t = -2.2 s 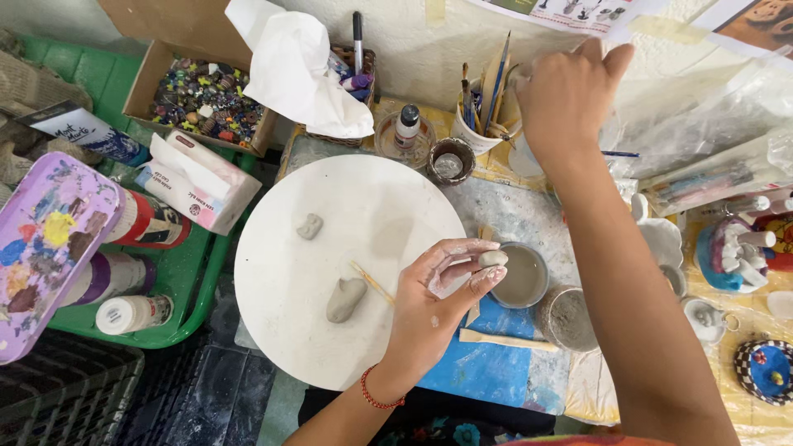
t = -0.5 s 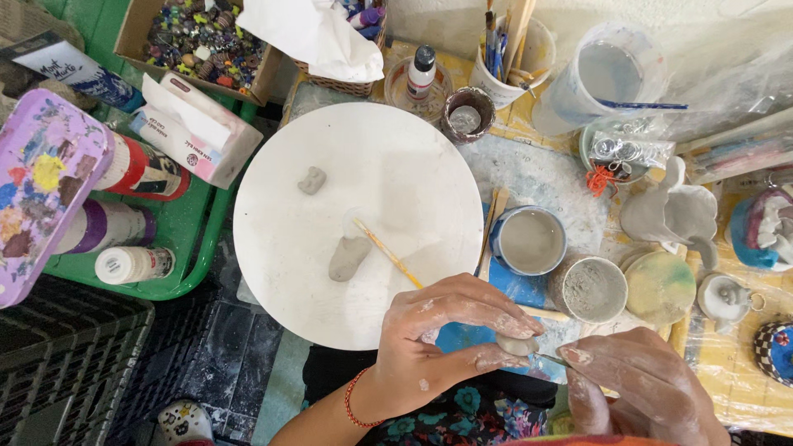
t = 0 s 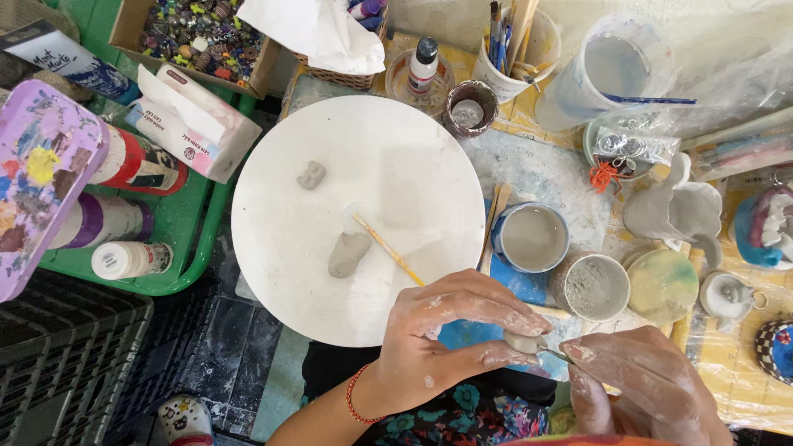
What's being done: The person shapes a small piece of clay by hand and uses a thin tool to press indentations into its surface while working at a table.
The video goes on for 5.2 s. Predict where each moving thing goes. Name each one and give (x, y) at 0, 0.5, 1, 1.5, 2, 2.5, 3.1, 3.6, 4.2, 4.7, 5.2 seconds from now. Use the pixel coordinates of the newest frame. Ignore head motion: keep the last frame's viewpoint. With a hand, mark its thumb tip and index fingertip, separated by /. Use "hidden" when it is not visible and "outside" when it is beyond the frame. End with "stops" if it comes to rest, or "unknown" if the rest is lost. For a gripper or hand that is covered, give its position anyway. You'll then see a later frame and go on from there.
small rounded gray clay piece: (524, 341) (524, 341) (521, 338) (516, 337) (516, 335) (506, 325) (521, 209) (451, 258) (437, 255) stops
thin metal-tipped sculpting tool: (556, 354) (554, 354) (564, 359) (551, 353) (546, 348) (576, 353) (622, 56) (546, 59) stops
large oblong gray clay lump: (348, 254) (348, 254) (348, 254) (348, 254) (348, 254) (348, 254) (348, 254) (348, 254) (337, 254) (388, 279) (407, 283)
left hand: (514, 357)/(518, 331) (515, 358)/(519, 329) (512, 356)/(518, 328) (509, 352)/(515, 322) (508, 351)/(517, 319) (498, 340)/(502, 307) (530, 226)/(534, 193) (452, 275)/(448, 229) (358, 277)/(317, 239) (387, 303)/(371, 261) (406, 307)/(391, 265)
right hand: (576, 362)/(601, 346) (560, 360)/(588, 345) (581, 369)/(596, 350) (561, 360)/(591, 347) (554, 350)/(575, 339) (593, 353)/(590, 339) (641, 54)/(672, 38) (530, 147)/(566, 85) (439, 275)/(436, 264) (417, 290)/(418, 266) (438, 284)/(443, 282)

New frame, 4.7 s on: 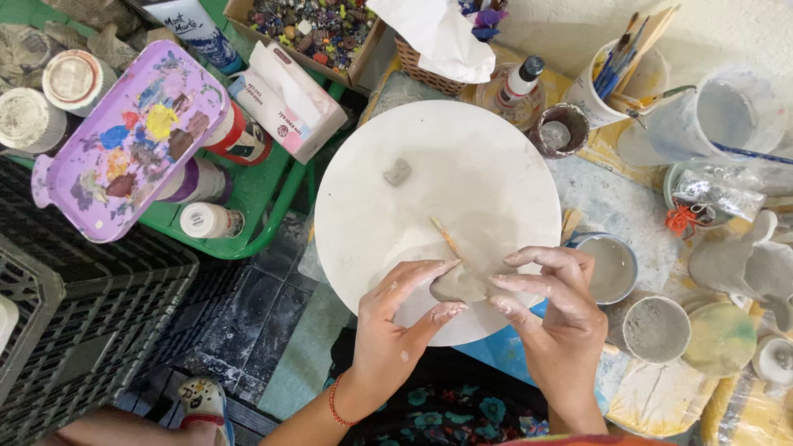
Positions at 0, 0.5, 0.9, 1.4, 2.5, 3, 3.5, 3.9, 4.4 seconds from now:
large oblong gray clay lump: (461, 286) (479, 294) (484, 302) (492, 307) (437, 255) stops
tiny gray clay bit: hidden hidden hidden (530, 307) (538, 356) (536, 354) (581, 311) (609, 285) (602, 274)
left hand: (457, 309)/(448, 266) (478, 317)/(469, 273) (478, 327)/(470, 282) (488, 330)/(474, 286) (526, 364)/(543, 348) (533, 371)/(540, 353) (560, 359)/(590, 333) (556, 345)/(571, 297) (548, 336)/(556, 284)
right hand: (488, 303)/(497, 279) (507, 300)/(516, 299) (505, 308)/(520, 300) (533, 304)/(540, 303) (540, 360)/(528, 358) (535, 365)/(530, 362) (582, 363)/(587, 354) (610, 294)/(616, 283) (604, 281)/(611, 273)

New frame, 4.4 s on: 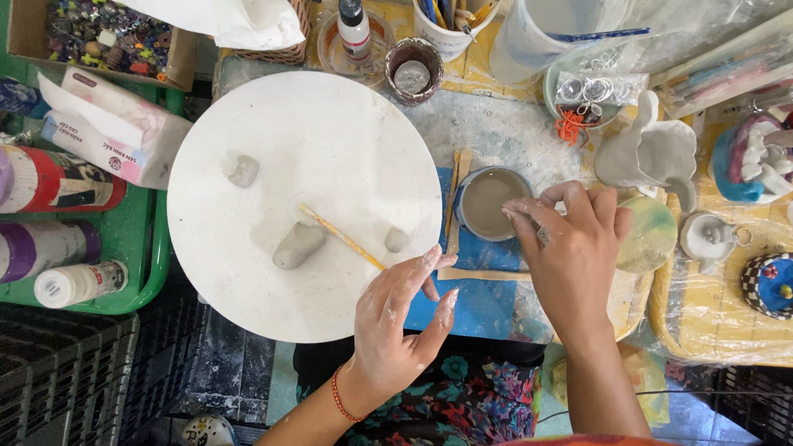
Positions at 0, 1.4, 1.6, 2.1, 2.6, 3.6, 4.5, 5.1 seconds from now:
tiny gray clay bit: (507, 209) (661, 300) outside outside outside outside outside outside
left hand: (454, 297)/(432, 247) (629, 317)/(697, 319) outside outside outside unknown
right hand: (511, 216)/(514, 206) (637, 331)/(670, 284) outside outside outside (756, 251)/outside outside outside

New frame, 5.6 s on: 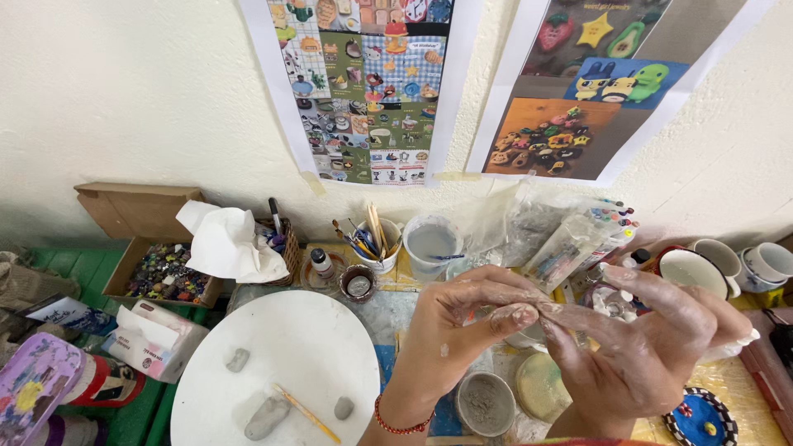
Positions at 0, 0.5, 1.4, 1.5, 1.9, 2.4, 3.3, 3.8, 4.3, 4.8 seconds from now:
left hand: (527, 321)/(538, 306) (521, 309)/(528, 306) (506, 306)/(506, 297) (513, 303)/(509, 295) (506, 284)/(515, 254) (517, 301)/(518, 284) (557, 364)/(531, 332) (554, 357)/(551, 327) (541, 328)/(548, 318) (378, 296)/(444, 193)
right hand: (529, 315)/(559, 308) (538, 312)/(576, 297) (773, 356)/(792, 344) (766, 357)/(779, 344) (699, 316)/(726, 305) (675, 319)/(696, 304) (620, 326)/(625, 303) (598, 340)/(546, 308) (526, 345)/(538, 317) (528, 307)/(518, 279)

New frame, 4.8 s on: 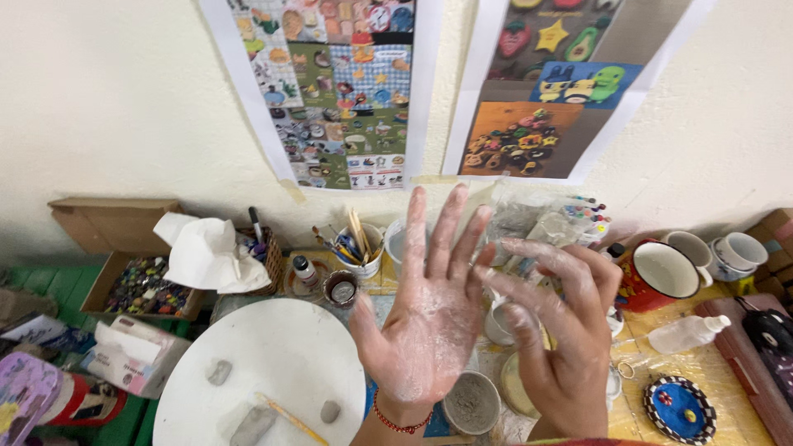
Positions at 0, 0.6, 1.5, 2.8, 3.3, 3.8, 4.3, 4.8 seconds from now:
left hand: (355, 296)/(420, 194) (318, 270)/(385, 192) (256, 309)/(306, 216) (253, 324)/(301, 224) (254, 316)/(305, 221) (249, 321)/(293, 224) (236, 329)/(273, 230) (258, 311)/(304, 220)
right hand: (506, 303)/(494, 276) (430, 352)/(458, 320) (400, 405)/(407, 366) outside/(398, 388) (406, 414)/(414, 395) (402, 409)/(405, 392) outside/(402, 385) (402, 398)/(392, 346)

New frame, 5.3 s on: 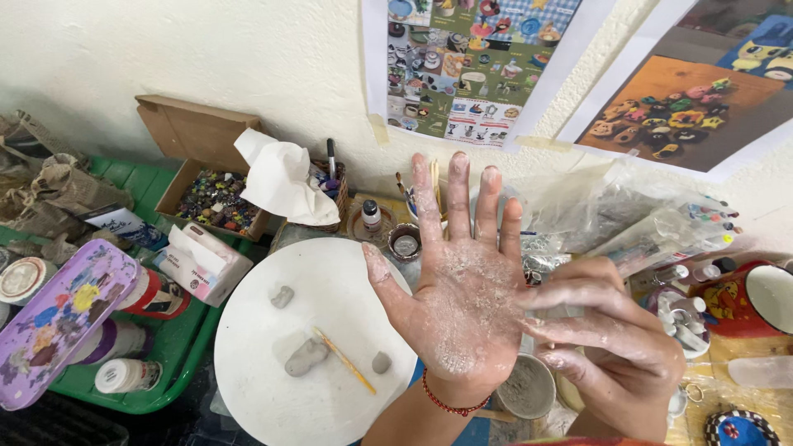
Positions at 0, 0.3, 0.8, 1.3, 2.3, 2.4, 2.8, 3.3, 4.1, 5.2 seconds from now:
small rounded gray clay piece: (380, 362) (380, 362) (380, 362) (380, 362) (380, 362) (380, 362) (381, 357) (408, 417) (420, 431) (423, 430)
tiny gray clay bit: (520, 325) (531, 328) (628, 334) (653, 347) hidden hidden hidden (436, 433) outside (440, 443)
left hand: (361, 246)/(421, 157) (380, 233)/(442, 155) (608, 332)/(624, 301) (631, 358)/(642, 333) outside/(472, 426) (431, 427)/(422, 387) (388, 371)/(375, 335) (410, 435)/(393, 392) outside/(399, 415) outside/(401, 423)
right hand: (537, 358)/(536, 321) (545, 366)/(548, 331) (610, 375)/(654, 330) (625, 351)/(665, 331) (505, 429)/(517, 420) (501, 424)/(508, 413) (463, 406)/(464, 400) (433, 439)/(450, 420) outside/(450, 435) outside/(449, 430)

